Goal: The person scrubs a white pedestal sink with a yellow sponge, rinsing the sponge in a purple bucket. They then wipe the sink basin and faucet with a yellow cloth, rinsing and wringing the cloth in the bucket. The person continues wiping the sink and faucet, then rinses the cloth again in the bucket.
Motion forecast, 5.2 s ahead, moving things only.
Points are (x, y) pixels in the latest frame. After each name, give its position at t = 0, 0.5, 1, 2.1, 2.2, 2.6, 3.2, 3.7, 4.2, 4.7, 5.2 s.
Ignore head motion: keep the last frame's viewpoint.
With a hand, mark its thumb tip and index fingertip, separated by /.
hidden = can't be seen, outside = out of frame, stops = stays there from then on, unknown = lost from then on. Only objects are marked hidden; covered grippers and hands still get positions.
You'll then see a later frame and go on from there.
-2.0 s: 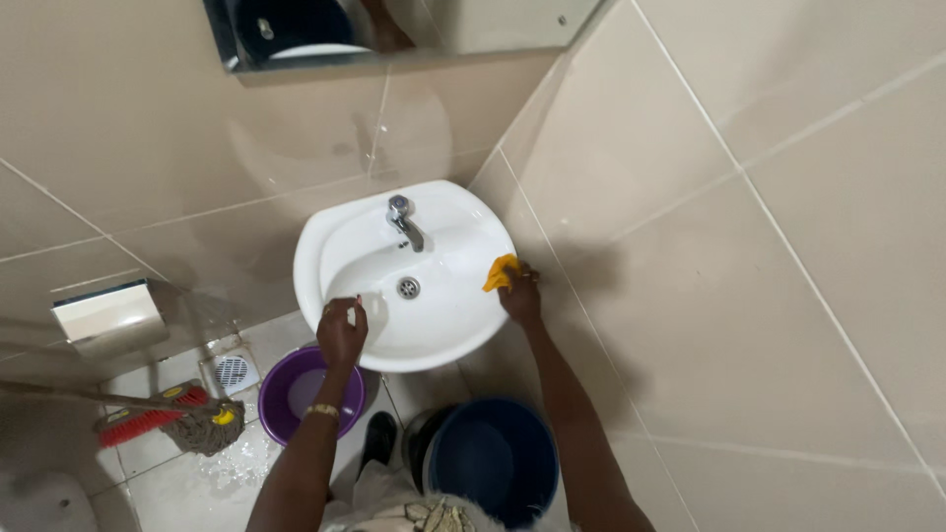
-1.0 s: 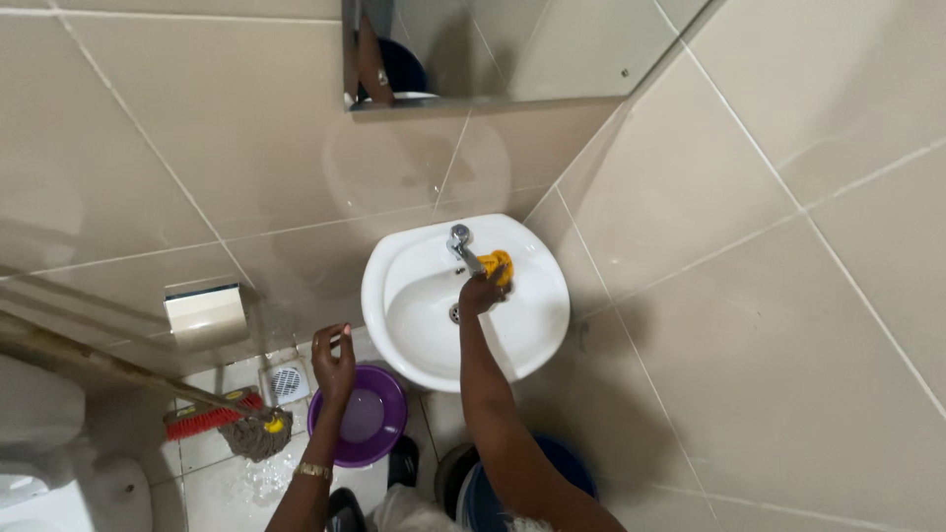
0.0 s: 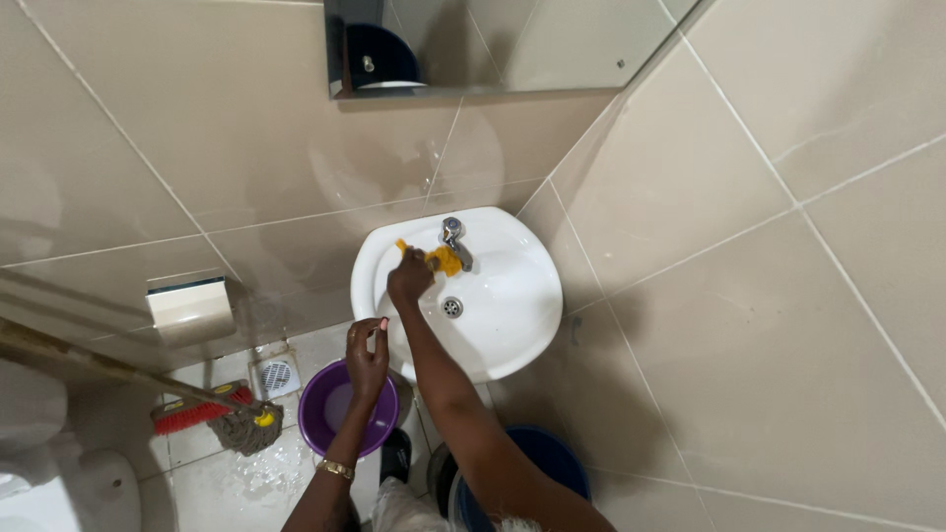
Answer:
yellow cloth: (435, 260) (426, 257) (405, 275) (463, 319) (458, 317) (442, 305) (427, 300) (430, 239) (421, 236) (445, 200) (443, 202)
left hand: (383, 324)/(381, 320) (373, 333)/(371, 327) (403, 306)/(402, 302) (430, 280)/(423, 252) (423, 276)/(414, 255) (354, 247)/(366, 242) (315, 349)/(292, 366) (393, 281)/(375, 265) (384, 288)/(368, 268) stops
right hand: (404, 261)/(407, 246) (428, 275)/(448, 253) (421, 288)/(420, 270) (474, 321)/(473, 308) (471, 318)/(472, 304) (458, 305)/(456, 286) (435, 284)/(438, 267) (402, 210)/(442, 193) (390, 238)/(409, 209) (444, 182)/(467, 161) (435, 193)/(452, 179)

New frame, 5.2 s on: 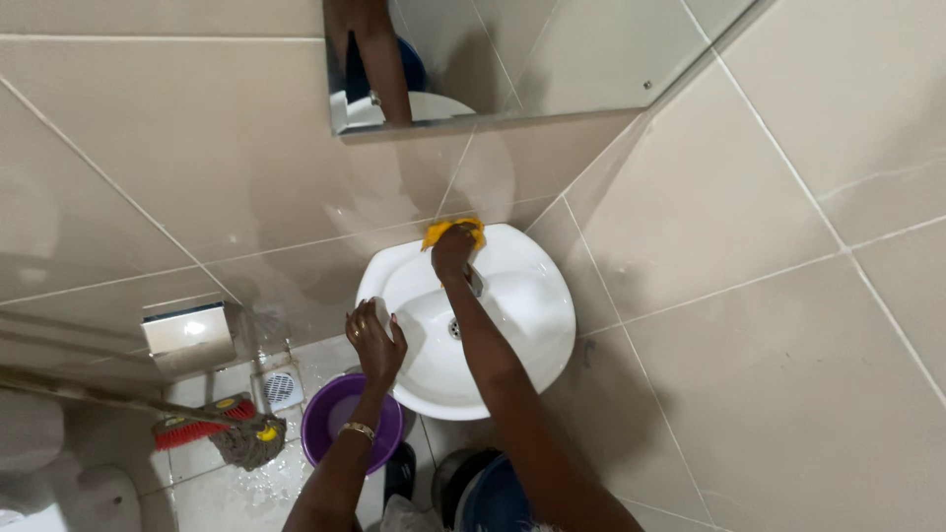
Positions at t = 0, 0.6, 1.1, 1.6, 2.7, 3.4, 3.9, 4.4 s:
yellow cloth: (452, 232) (443, 255) (439, 255) (383, 281) (438, 293) (498, 252) (478, 276) (407, 278)
left hand: (392, 320)/(372, 302) (397, 323)/(376, 307) (396, 323)/(374, 307) (392, 313)/(371, 299) (388, 324)/(372, 304) (388, 318)/(369, 300) (389, 320)/(368, 305) (386, 296)/(356, 282)
right hand: (444, 222)/(462, 207) (429, 240)/(443, 240) (427, 242)/(434, 245) (380, 280)/(390, 273) (440, 302)/(431, 271) (486, 259)/(495, 222) (473, 276)/(492, 261) (430, 250)/(426, 234)

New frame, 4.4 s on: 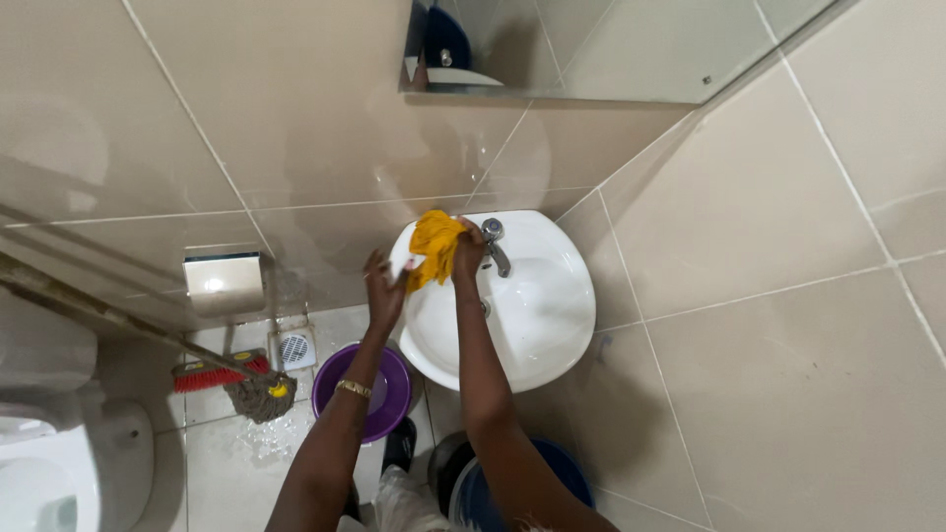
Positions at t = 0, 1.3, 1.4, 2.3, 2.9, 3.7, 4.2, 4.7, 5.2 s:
yellow cloth: (435, 245) (443, 245) (441, 251) (415, 284) (416, 246) (414, 343) (533, 368) (596, 332) (507, 378)
left hand: (412, 261)/(384, 243) (425, 225)/(397, 227) (421, 224)/(395, 229) (395, 256)/(382, 256) (387, 228)/(381, 237) (417, 352)/(424, 355) (527, 382)/(536, 382) (596, 319)/(579, 326) (507, 360)/(495, 361)
right hand: (460, 220)/(458, 203) (409, 238)/(447, 209) (398, 246)/(433, 215) (424, 269)/(429, 254) (386, 238)/(432, 218) (407, 359)/(415, 321) (538, 380)/(526, 352) (595, 308)/(622, 306) (520, 365)/(517, 370)

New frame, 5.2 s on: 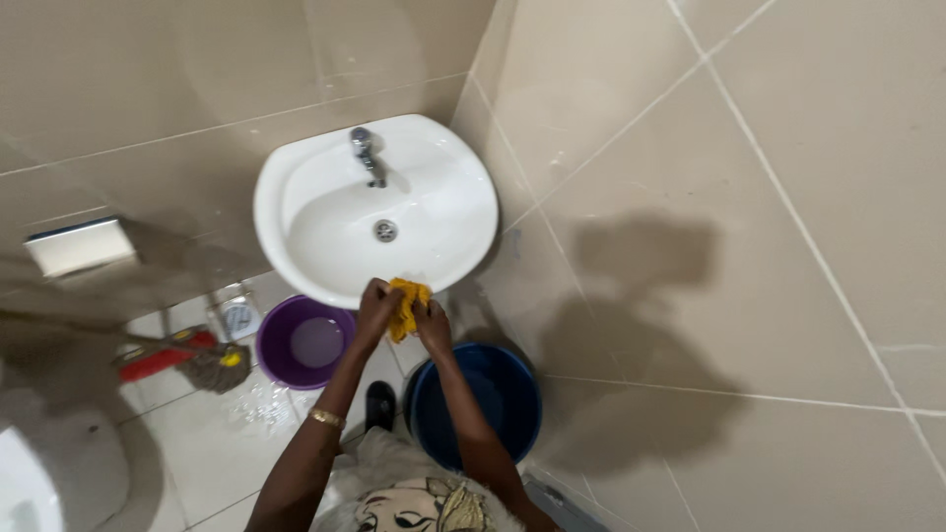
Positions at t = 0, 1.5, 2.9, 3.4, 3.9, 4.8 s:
yellow cloth: (405, 304) (254, 295) (324, 207) (362, 232) (335, 195) (328, 182)
left hand: (400, 287)/(391, 291) (198, 235)/(199, 211) (325, 199)/(313, 193) (332, 223)/(328, 218) (317, 193)/(309, 188) (313, 191)/(305, 186)
right hand: (413, 288)/(417, 295) (257, 296)/(283, 249) (344, 180)/(363, 155) (377, 185)/(384, 184) (347, 148)/(339, 156) (304, 151)/(315, 121)

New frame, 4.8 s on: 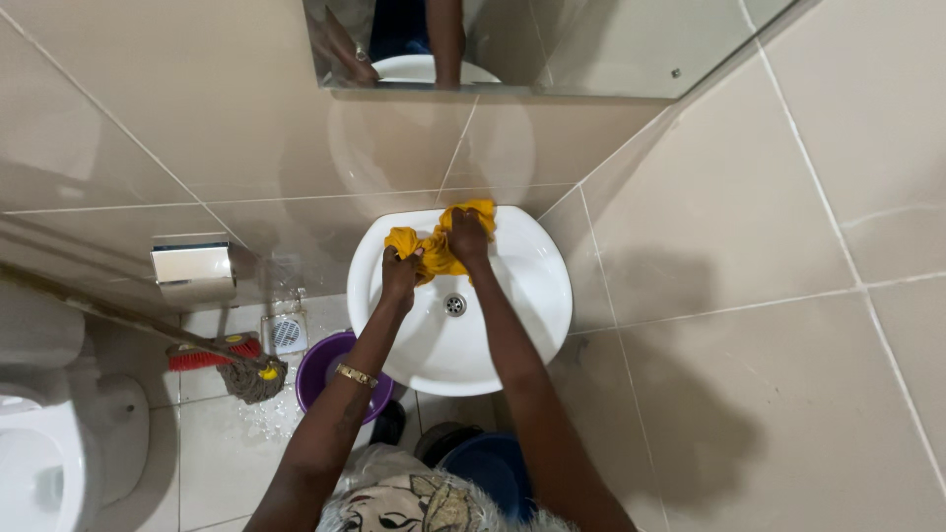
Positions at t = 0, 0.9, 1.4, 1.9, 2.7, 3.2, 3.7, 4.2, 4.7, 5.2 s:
yellow cloth: (439, 245) (478, 266) (455, 259) (464, 266) (462, 257) (450, 259) (449, 258) (443, 258) stops
left hand: (420, 248)/(411, 240) (461, 281)/(455, 269) (453, 274)/(443, 267) (460, 284)/(452, 277) (460, 277)/(451, 271) (451, 278)/(442, 268) (448, 278)/(441, 271) (447, 280)/(438, 272) (440, 272)/(431, 270) (437, 272)/(427, 271)
right hand: (432, 218)/(449, 193) (487, 217)/(497, 214) (436, 237)/(439, 202) (471, 210)/(467, 210) (491, 206)/(468, 212) (467, 198)/(461, 220) (443, 211)/(451, 200) (429, 230)/(445, 194) (426, 216)/(443, 184) (426, 217)/(434, 206)

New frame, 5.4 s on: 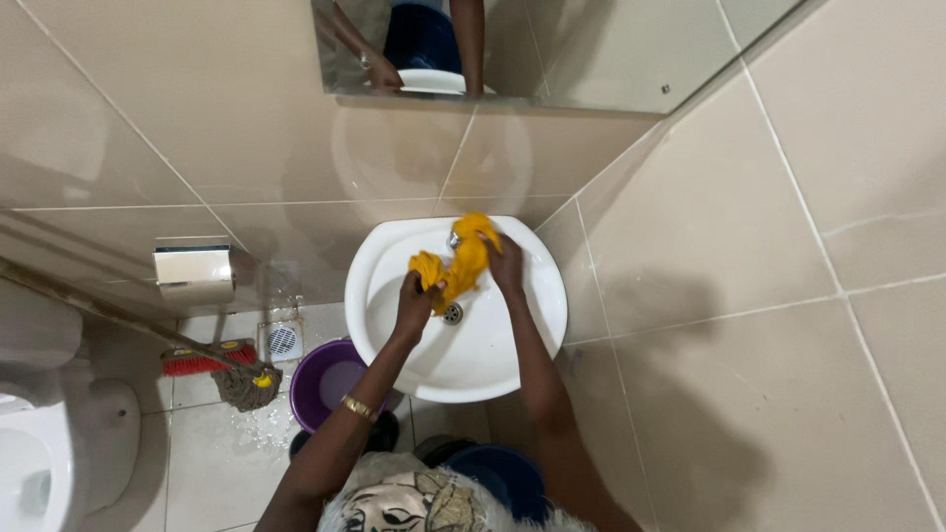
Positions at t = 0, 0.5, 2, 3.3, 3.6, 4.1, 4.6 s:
yellow cloth: (460, 260) (428, 272) (413, 283) (364, 303) (327, 370) (315, 411) (354, 392)
left hand: (443, 281)/(435, 276) (424, 271)/(420, 269) (419, 296)/(409, 288) (347, 315)/(345, 309) (289, 370)/(293, 366) (252, 395)/(261, 391) (338, 373)/(342, 368)
right hand: (468, 219)/(471, 217) (430, 220)/(456, 229) (418, 258)/(430, 229) (349, 263)/(368, 237) (350, 357)/(355, 338) (375, 397)/(371, 396) (363, 364)/(367, 364)

